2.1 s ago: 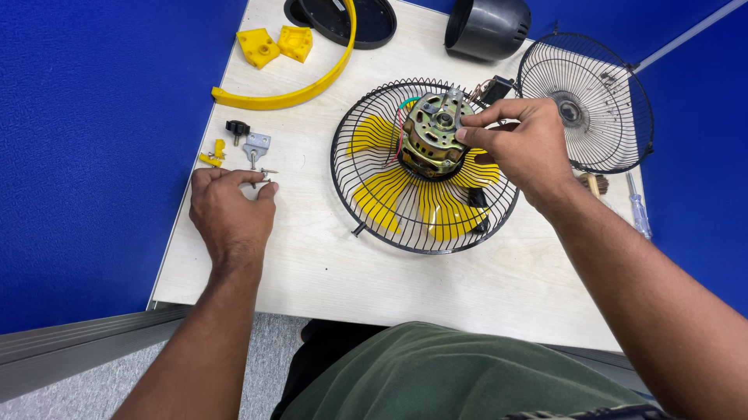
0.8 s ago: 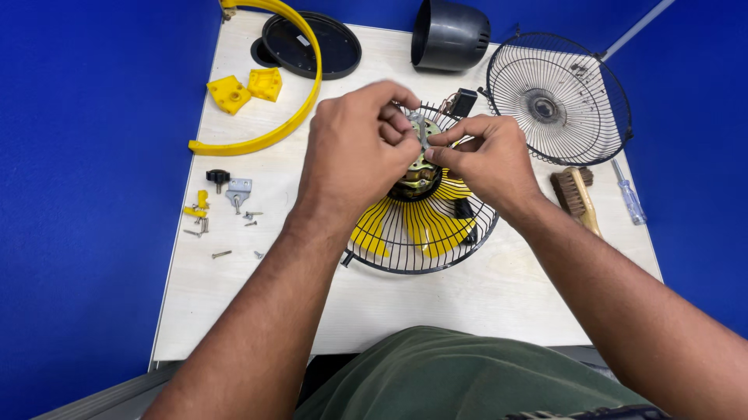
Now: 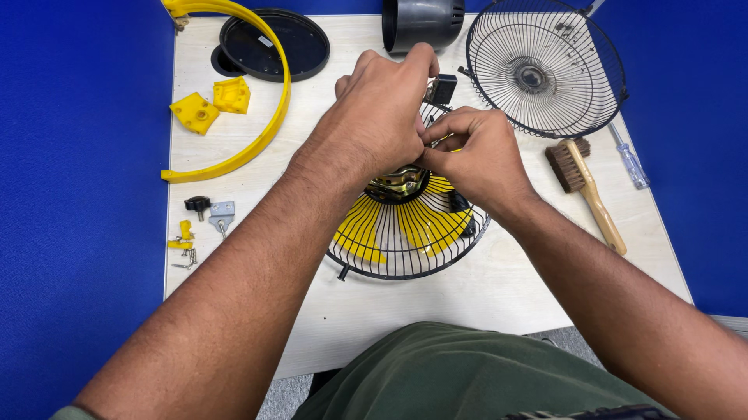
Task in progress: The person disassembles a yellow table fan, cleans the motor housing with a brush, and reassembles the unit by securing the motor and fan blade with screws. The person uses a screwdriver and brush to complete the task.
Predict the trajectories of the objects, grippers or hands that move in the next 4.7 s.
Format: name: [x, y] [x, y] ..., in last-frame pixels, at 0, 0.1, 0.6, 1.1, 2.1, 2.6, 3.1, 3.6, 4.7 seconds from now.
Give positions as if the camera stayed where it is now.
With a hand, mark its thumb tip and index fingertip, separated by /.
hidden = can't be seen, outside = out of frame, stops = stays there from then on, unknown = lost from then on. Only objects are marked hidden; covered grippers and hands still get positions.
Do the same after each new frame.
left hand: [419, 135]/[427, 75] [417, 139]/[423, 76] [409, 140]/[429, 76] [408, 152]/[434, 77] [412, 141]/[410, 143] [409, 153]/[405, 146] [414, 153]/[412, 139] [411, 138]/[410, 135] [409, 149]/[406, 136]
right hand: [415, 159]/[420, 146] [415, 160]/[419, 143] [413, 164]/[430, 120] [420, 158]/[432, 120] [416, 155]/[430, 140] [420, 157]/[430, 141] [422, 150]/[430, 137] [423, 151]/[425, 139] [437, 162]/[425, 137]

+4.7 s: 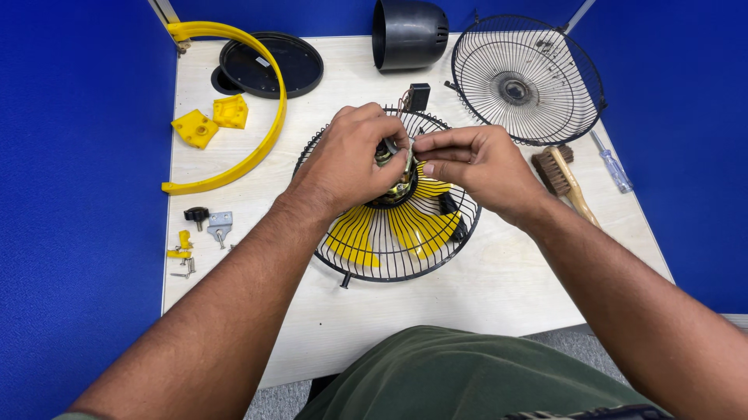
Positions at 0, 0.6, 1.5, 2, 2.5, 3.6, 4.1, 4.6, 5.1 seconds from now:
fan motor with wire guard and yellow blades: [389, 194] [389, 194] [388, 195] [376, 199] [371, 201] stops
black-handled screwdriver: [448, 203] [448, 203] [433, 203] [463, 202] [512, 200] [467, 66] [425, 59] [432, 53] [429, 31]
flat gray metal motor bracket: [410, 152] [408, 150] [399, 148] [387, 150] [384, 150] hidden hidden hidden hidden
left hand: [401, 158]/[397, 146] [392, 153]/[393, 152] [386, 148]/[387, 146] [378, 152]/[374, 148] [381, 153]/[374, 149] [382, 153]/[372, 141] stops
right hand: [428, 169]/[416, 147] [494, 197]/[491, 172] [434, 246]/[451, 191] [446, 239]/[447, 194] [497, 214]/[494, 193] [446, 56]/outside [403, 68]/outside [435, 7]/outside outside

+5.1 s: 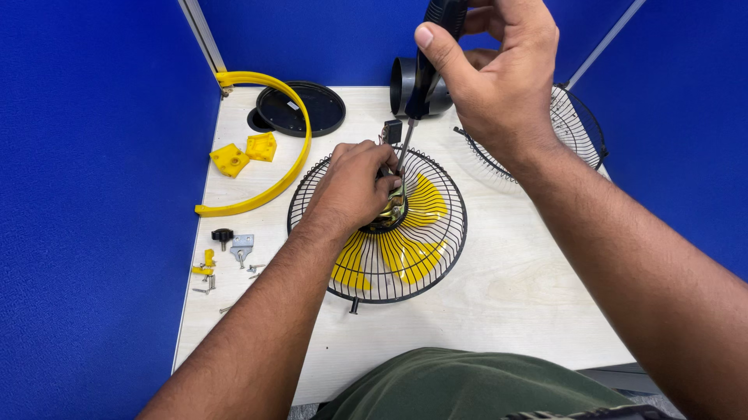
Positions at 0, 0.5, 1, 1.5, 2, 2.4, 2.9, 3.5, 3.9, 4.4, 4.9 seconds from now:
black-handled screwdriver: [425, 82] [426, 81] [429, 83] [432, 84] [424, 91] [426, 86] [426, 88] [420, 96] [411, 101] [430, 102] [437, 91]
left hand: [399, 183]/[392, 172] [403, 185]/[395, 173] [403, 183]/[393, 176] [405, 182]/[395, 175] [404, 181]/[395, 175] [404, 180]/[397, 174] [411, 184]/[398, 175] [407, 181]/[398, 175] [416, 195]/[401, 178] [417, 205]/[414, 179] [413, 205]/[401, 178]
right hand: [426, 31]/outside [433, 38]/outside [440, 34]/outside [450, 45]/outside [430, 50]/outside [440, 38]/outside [445, 27]/outside [399, 35]/[401, 7] [403, 48]/[392, 13] [451, 66]/[425, 17] [440, 35]/[432, 3]

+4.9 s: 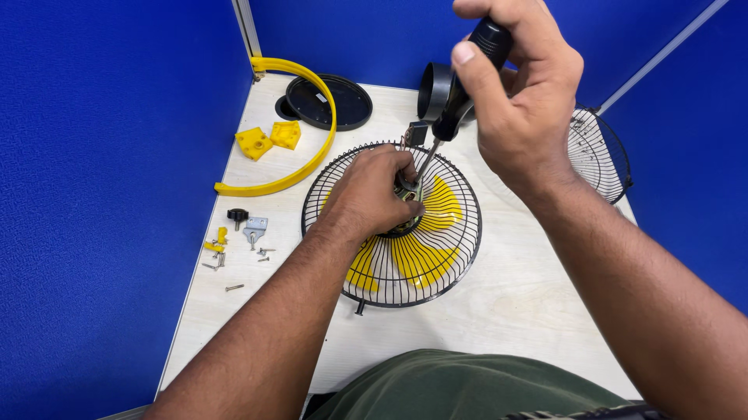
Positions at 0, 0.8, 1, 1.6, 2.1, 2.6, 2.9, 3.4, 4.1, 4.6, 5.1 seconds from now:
left hand: [418, 216]/[409, 187] [422, 216]/[408, 191] [422, 216]/[410, 188] [421, 219]/[402, 150] [421, 218]/[398, 152] [417, 216]/[400, 162] [415, 212]/[398, 160] [417, 214]/[399, 173] [418, 212]/[398, 183] stops
right hand: [465, 49]/[460, 17] [456, 62]/[447, 10] [449, 52]/[448, 21] [453, 52]/[466, 19] [451, 57]/[462, 17] [459, 56]/[472, 16] [489, 51]/[484, 9] [491, 58]/[489, 9] [460, 71]/[482, 21] [484, 60]/[491, 9] [471, 78]/[485, 8]

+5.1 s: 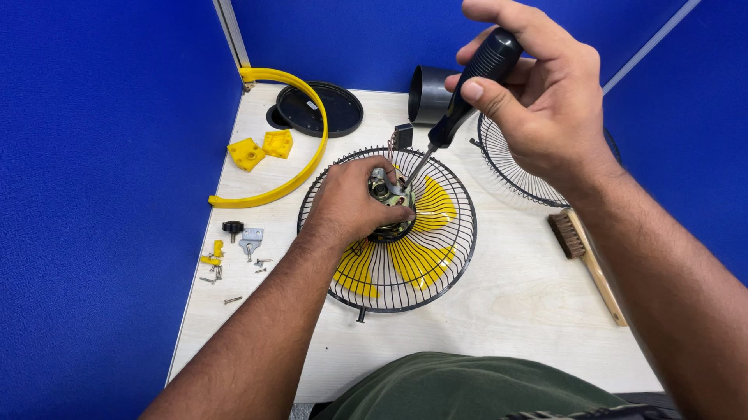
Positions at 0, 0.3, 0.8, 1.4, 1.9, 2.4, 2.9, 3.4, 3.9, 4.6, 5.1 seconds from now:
black-handled screwdriver: [456, 113] [454, 111] [461, 112] [459, 111] [460, 111] [453, 106] [454, 104] [458, 106] [519, 123] [521, 153] [485, 142]
left hand: [413, 219]/[392, 188] [413, 217]/[392, 189] [412, 217]/[392, 186] [415, 216]/[393, 185] [415, 220]/[370, 143] [407, 206]/[355, 162] [410, 203]/[365, 176] [413, 204]/[360, 170] [406, 235]/[375, 161] [403, 224]/[371, 161] [415, 224]/[392, 170]
right hand: [459, 84]/[470, 13] [451, 81]/[466, 10] [462, 72]/[478, 19] [464, 71]/[475, 12] [466, 69]/[483, 16] [444, 73]/[478, 30] [455, 75]/[488, 25] [460, 79]/[504, 18] [550, 86]/[598, 49] [550, 131]/[598, 102] [495, 125]/[544, 79]

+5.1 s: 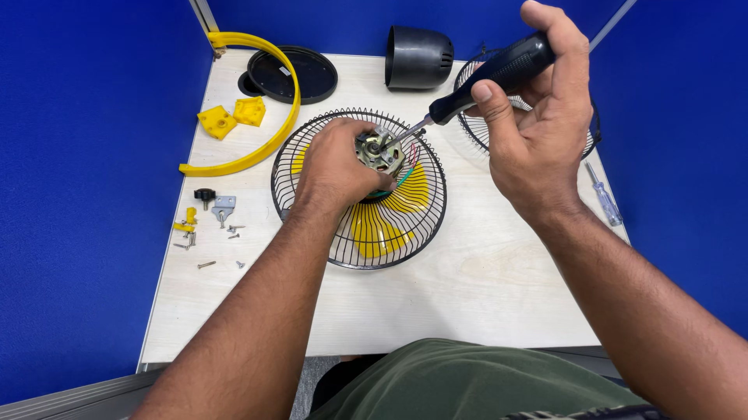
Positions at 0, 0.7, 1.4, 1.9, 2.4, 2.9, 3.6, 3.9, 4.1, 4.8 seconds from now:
black-handled screwdriver: [467, 96] [464, 96] [461, 96] [455, 102] [447, 89] [426, 66] [425, 73] [441, 75] [459, 81] [495, 210]
left hand: [396, 190]/[372, 134] [395, 176]/[361, 134] [393, 175]/[365, 138] [394, 179]/[367, 140] [395, 177]/[365, 137] [386, 162]/[347, 127] [393, 174]/[364, 132] [392, 176]/[367, 134] [392, 178]/[366, 135] [389, 187]/[367, 140]
right hand: [478, 77]/[531, 21] [480, 75]/[525, 12] [474, 75]/[523, 12] [463, 87]/[505, 24] [453, 55]/outside [460, 30]/outside [432, 44]/outside [436, 54]/outside [459, 66]/outside [496, 244]/[505, 237]

